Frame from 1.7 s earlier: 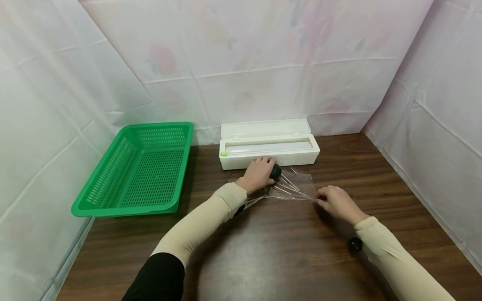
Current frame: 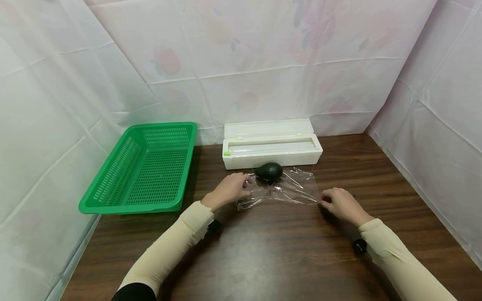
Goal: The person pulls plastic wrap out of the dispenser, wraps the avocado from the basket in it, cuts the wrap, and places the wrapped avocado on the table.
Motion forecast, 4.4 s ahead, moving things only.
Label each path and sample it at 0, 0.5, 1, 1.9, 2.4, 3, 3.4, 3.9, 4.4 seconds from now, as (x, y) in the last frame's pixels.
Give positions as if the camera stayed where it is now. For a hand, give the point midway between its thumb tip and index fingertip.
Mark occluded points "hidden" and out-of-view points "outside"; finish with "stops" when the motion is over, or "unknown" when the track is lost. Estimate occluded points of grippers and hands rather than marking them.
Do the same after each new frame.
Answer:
sheet of clear plastic wrap: (277, 186) (277, 186) (277, 186) (278, 185) (277, 185) (277, 184) (277, 182) (276, 179) (276, 176)
left hand: (246, 189) (242, 202) (238, 209) (237, 206) (236, 204) (232, 198) (231, 194) (230, 188) (227, 181)
right hand: (315, 203) (315, 203) (315, 202) (315, 202) (312, 202) (314, 196) (317, 190) (317, 183) (316, 178)

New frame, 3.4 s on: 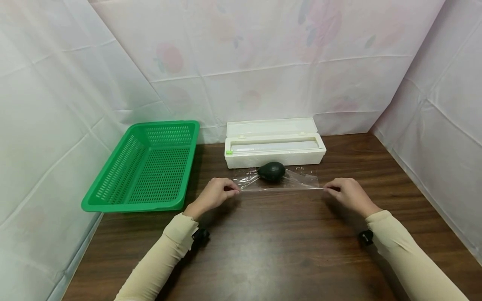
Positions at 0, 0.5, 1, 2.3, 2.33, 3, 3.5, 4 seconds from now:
left hand: (233, 193) (231, 187) (229, 181) (230, 171) (230, 171) (229, 166) (229, 165) unknown
right hand: (320, 191) (320, 184) (319, 178) (315, 169) (315, 169) (313, 165) (311, 165) unknown

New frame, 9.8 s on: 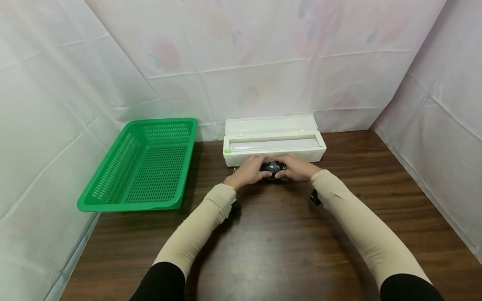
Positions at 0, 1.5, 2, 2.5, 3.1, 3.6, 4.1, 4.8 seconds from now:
left hand: (265, 166) (264, 165) (264, 165) (262, 167) (259, 168) (257, 168) (252, 163) (240, 153)
right hand: (266, 170) (266, 166) (267, 167) (271, 166) (272, 167) (273, 167) (274, 166) (276, 161)

